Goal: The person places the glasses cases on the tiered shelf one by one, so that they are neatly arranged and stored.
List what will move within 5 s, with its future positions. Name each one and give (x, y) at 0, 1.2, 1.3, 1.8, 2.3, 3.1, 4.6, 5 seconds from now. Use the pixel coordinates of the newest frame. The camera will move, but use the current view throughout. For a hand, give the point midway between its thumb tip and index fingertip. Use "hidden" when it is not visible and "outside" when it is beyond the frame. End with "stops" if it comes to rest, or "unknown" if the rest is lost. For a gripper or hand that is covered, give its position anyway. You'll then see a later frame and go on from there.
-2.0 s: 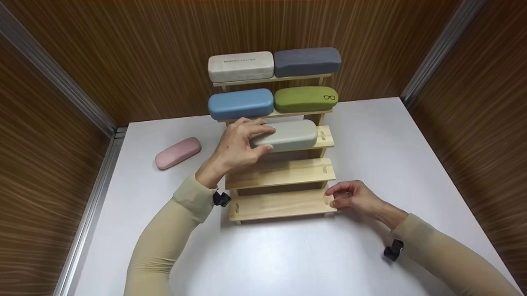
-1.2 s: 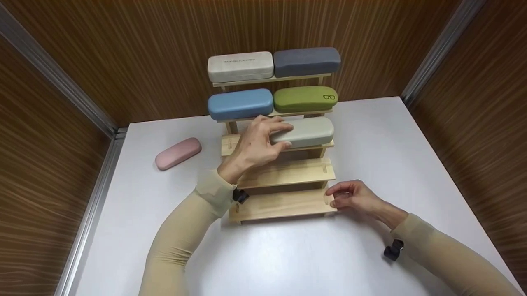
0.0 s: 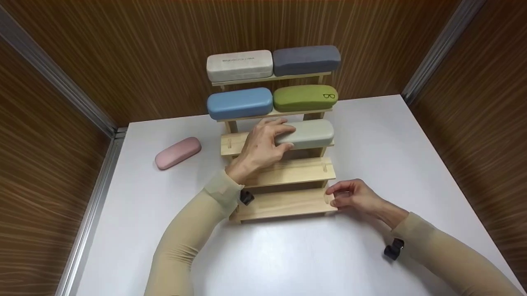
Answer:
left hand: (299, 135) (281, 136) (276, 136) (249, 137) (217, 140) (182, 150) (178, 153) (177, 155)

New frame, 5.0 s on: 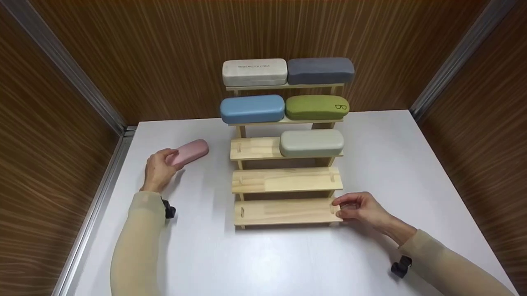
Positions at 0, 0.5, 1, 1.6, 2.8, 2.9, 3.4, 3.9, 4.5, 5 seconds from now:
pink glasses case: (186, 155) (186, 153) (186, 153) (186, 154) (183, 153) (183, 153) (185, 152) (187, 149) (198, 147) (210, 145)
left hand: (185, 156) (184, 156) (184, 156) (182, 155) (179, 155) (178, 155) (180, 155) (181, 153) (191, 151) (203, 147)

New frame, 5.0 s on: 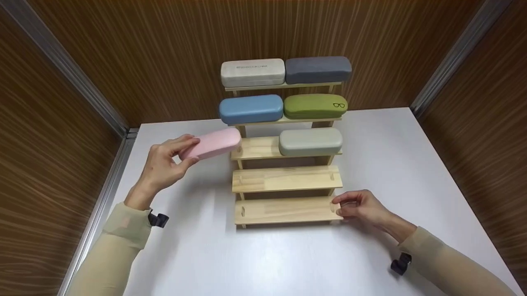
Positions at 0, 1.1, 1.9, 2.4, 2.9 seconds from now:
pink glasses case: (210, 145) (239, 146) (244, 146) stops
left hand: (203, 148) (233, 145) (238, 145) stops

